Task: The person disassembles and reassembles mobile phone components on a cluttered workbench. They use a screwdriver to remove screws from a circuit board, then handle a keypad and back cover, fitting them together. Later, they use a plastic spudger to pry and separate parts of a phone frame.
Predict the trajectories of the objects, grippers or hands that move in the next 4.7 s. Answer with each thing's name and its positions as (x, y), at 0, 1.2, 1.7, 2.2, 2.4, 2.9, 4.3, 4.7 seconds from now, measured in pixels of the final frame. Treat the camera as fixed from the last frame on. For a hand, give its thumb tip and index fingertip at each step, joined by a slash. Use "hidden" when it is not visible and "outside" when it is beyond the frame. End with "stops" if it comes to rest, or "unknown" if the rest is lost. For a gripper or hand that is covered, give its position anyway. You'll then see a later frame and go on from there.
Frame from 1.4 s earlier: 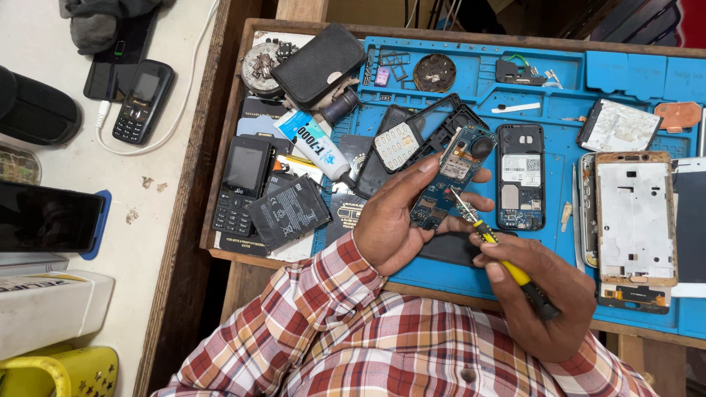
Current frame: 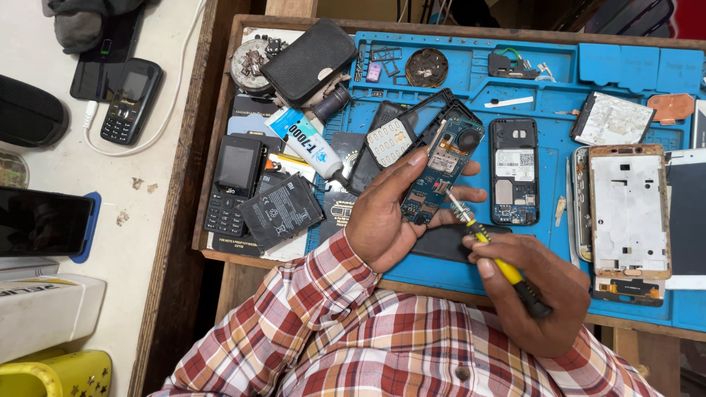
phone circuit board with screen: (441, 172) (456, 174) (456, 175) (441, 166) (430, 157) (431, 157) (435, 161) (443, 165)
yellow and black screwdriver: (496, 254) (513, 260) (512, 260) (523, 247) (521, 246) (518, 247) (499, 265) (488, 274)
plain black phone back cover: (450, 243) (453, 260) (447, 257) stops
left hand: (414, 153)/(459, 145) (434, 169)/(459, 143) (433, 170)/(459, 147) (415, 153)/(443, 125) (398, 144)/(435, 121) (403, 149)/(439, 123) (405, 151)/(446, 126) (417, 159)/(450, 127)
right hand: (489, 258)/(482, 240) (502, 255)/(497, 235) (502, 258)/(496, 236) (512, 249)/(510, 224) (510, 250)/(508, 226) (507, 251)/(508, 224) (486, 266)/(484, 243) (472, 274)/(472, 252)

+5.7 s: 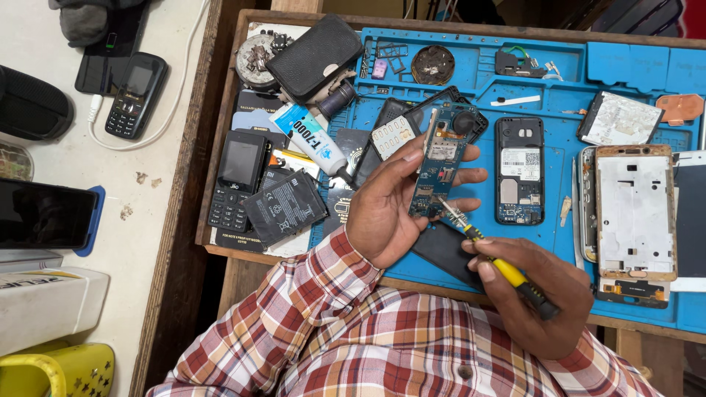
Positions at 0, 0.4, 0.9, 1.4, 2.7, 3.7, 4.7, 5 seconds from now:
phone circuit board with screen: (442, 162) (444, 168) (463, 184) (451, 175) (404, 130) (525, 229) (525, 209) (520, 215)
yellow and black screwdriver: (499, 260) (517, 253) (524, 250) (526, 249) (495, 226) stops
left hand: (413, 152)/(456, 127) (417, 152)/(461, 139) (449, 174)/(479, 160) (436, 164)/(452, 131) (386, 128)/(408, 117) (518, 253)/(531, 194) (492, 245)/(504, 198) (492, 241)/(499, 216)
right hand: (487, 263)/(483, 240) (507, 259)/(509, 233) (511, 257)/(517, 227) (513, 256)/(516, 231) (463, 275)/(480, 240) (538, 233)/(522, 208) (538, 239)/(536, 190) (530, 245)/(527, 198)

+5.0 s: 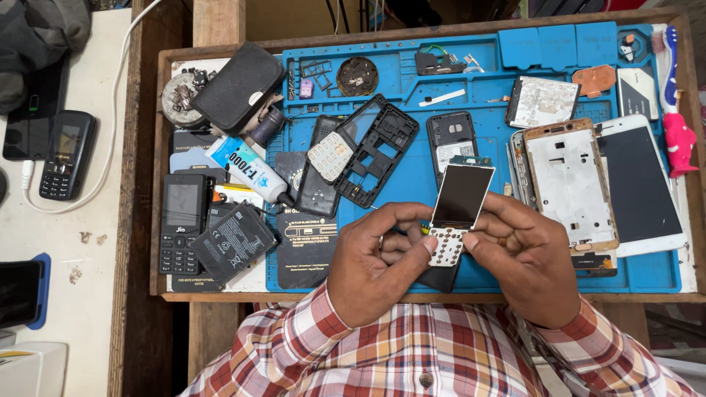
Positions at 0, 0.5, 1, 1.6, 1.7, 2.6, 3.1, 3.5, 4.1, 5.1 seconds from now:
phone circuit board with screen: (457, 212) (438, 215) (455, 217) (452, 212) (456, 213) (484, 187) (485, 193) (465, 202) (504, 206) (434, 221)
black phone inner frame: (377, 154) (377, 154) (377, 154) (377, 154) (377, 154) (385, 134) (388, 183) (402, 207) (402, 215) (416, 228)
left hand: (432, 242)/(436, 216) (418, 237)/(415, 223) (434, 245)/(436, 225) (430, 239)/(433, 218) (432, 242)/(436, 220) (399, 166)/(364, 118) (392, 174)/(405, 165) (368, 157)/(418, 165) (390, 179)/(435, 148) (413, 197)/(438, 157)
right hand: (472, 238)/(463, 192) (460, 244)/(460, 193) (459, 241)/(455, 206) (461, 243)/(457, 202) (459, 241)/(456, 202) (486, 216)/(491, 165) (493, 217)/(488, 167) (478, 225)/(474, 182) (506, 216)/(472, 182) (453, 243)/(455, 202)

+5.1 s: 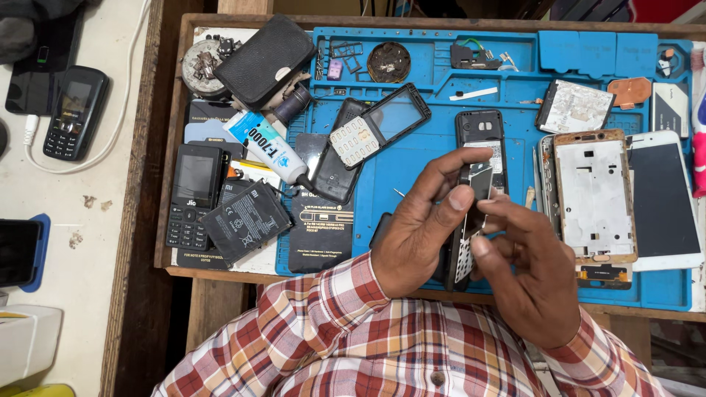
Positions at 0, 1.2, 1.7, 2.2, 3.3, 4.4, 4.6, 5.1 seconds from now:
phone circuit board with screen: (470, 221) (491, 219) (475, 199) (480, 200) (468, 186) (475, 203) (481, 199) (493, 226)
black phone inner frame: (455, 226) (510, 227) (499, 198) (501, 193) (469, 192) (472, 205) (480, 201) (495, 227)
left hand: (462, 194)/(485, 155) (475, 215)/(497, 168) (481, 208)/(455, 117) (485, 203)/(469, 124) (454, 174)/(432, 119) (456, 184)/(463, 144) (473, 209)/(469, 150) (481, 234)/(493, 173)
right hand: (482, 244)/(488, 203) (533, 235)/(481, 212) (538, 237)/(513, 172) (507, 247)/(498, 183) (490, 241)/(509, 182) (497, 237)/(483, 217) (504, 233)/(493, 216) (516, 229)/(517, 226)

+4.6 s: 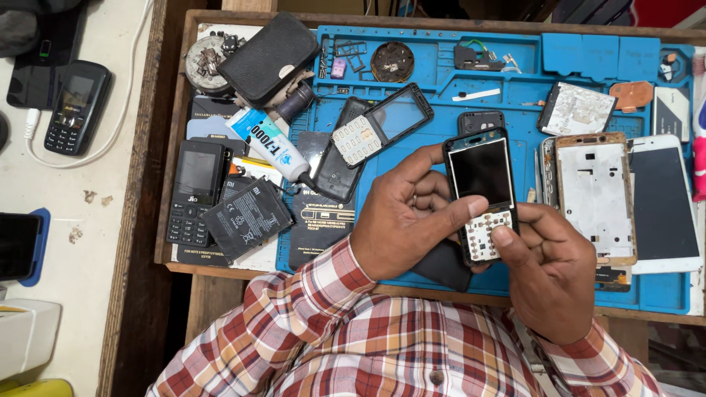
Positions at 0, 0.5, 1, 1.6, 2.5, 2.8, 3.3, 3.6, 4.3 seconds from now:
phone circuit board with screen: (483, 196) (494, 224) (449, 160) (335, 107) (251, 82) (263, 82) (357, 136) (427, 220) hidden
black phone inner frame: (482, 198) (496, 225) (449, 162) (335, 109) (250, 85) (263, 85) (357, 138) (427, 221) (438, 201)
phone front cover with keypad: (382, 125) (382, 125) (382, 125) (382, 125) (382, 125) (363, 123) (450, 213) (474, 232) (458, 199)
left hand: (475, 207)/(472, 147) (482, 231)/(496, 171) (438, 154)/(432, 105) (306, 89)/(328, 68) (184, 60)/(223, 37) (198, 59)/(245, 33) (312, 95)/(376, 95) (416, 170)/(479, 201) (428, 182)/(459, 154)
right hand: (504, 231)/(494, 213) (516, 227)/(517, 224) (559, 221)/(545, 193) (586, 263)/(594, 244) (433, 156)/(428, 139) (384, 129)/(378, 115) (497, 199)/(494, 186) (496, 205)/(496, 176) (455, 222)/(505, 139)

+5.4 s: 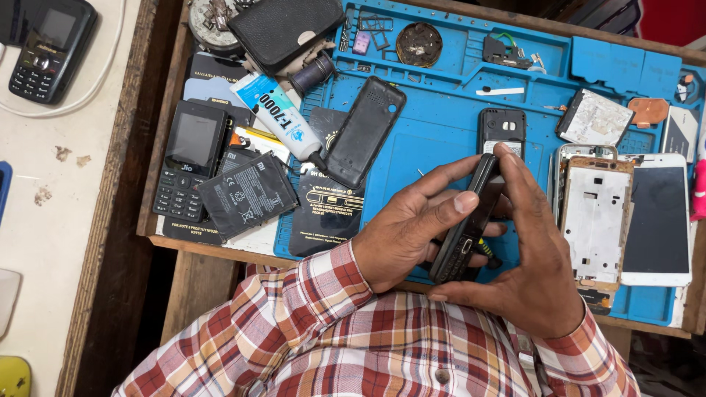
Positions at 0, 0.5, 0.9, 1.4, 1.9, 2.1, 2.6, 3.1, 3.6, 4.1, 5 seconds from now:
black phone inner frame: (459, 217) (486, 214) (499, 231) (477, 223) (434, 196) (436, 193) (440, 198) (475, 241) (483, 275) (481, 229) (492, 253)
phone front cover with keypad: (469, 221) (487, 213) (496, 229) (472, 222) (424, 192) (426, 190) (431, 194) (462, 248) (477, 276) (466, 233) (480, 254)
gold-edged white smartphone frame: (595, 223) (595, 223) (595, 223) (595, 223) (620, 217) (627, 215) stops
left hand: (464, 196)/(480, 163) (485, 224)/(495, 185) (498, 254)/(496, 210) (466, 202)/(486, 187) (404, 150)/(437, 180) (422, 162)/(442, 167) (455, 193)/(456, 168) (491, 278)/(495, 231) (492, 300)/(503, 264) (464, 221)/(475, 197) (471, 260)/(480, 243)
right hand: (432, 300)/(507, 155) (490, 256)/(532, 169) (531, 236)/(521, 214) (519, 250)/(544, 194) (510, 280)/(525, 239) (530, 280)/(540, 240) (540, 275)/(559, 240) (491, 261)/(509, 239) (493, 263)/(512, 244) (507, 262)/(510, 240) (506, 262)/(512, 245)

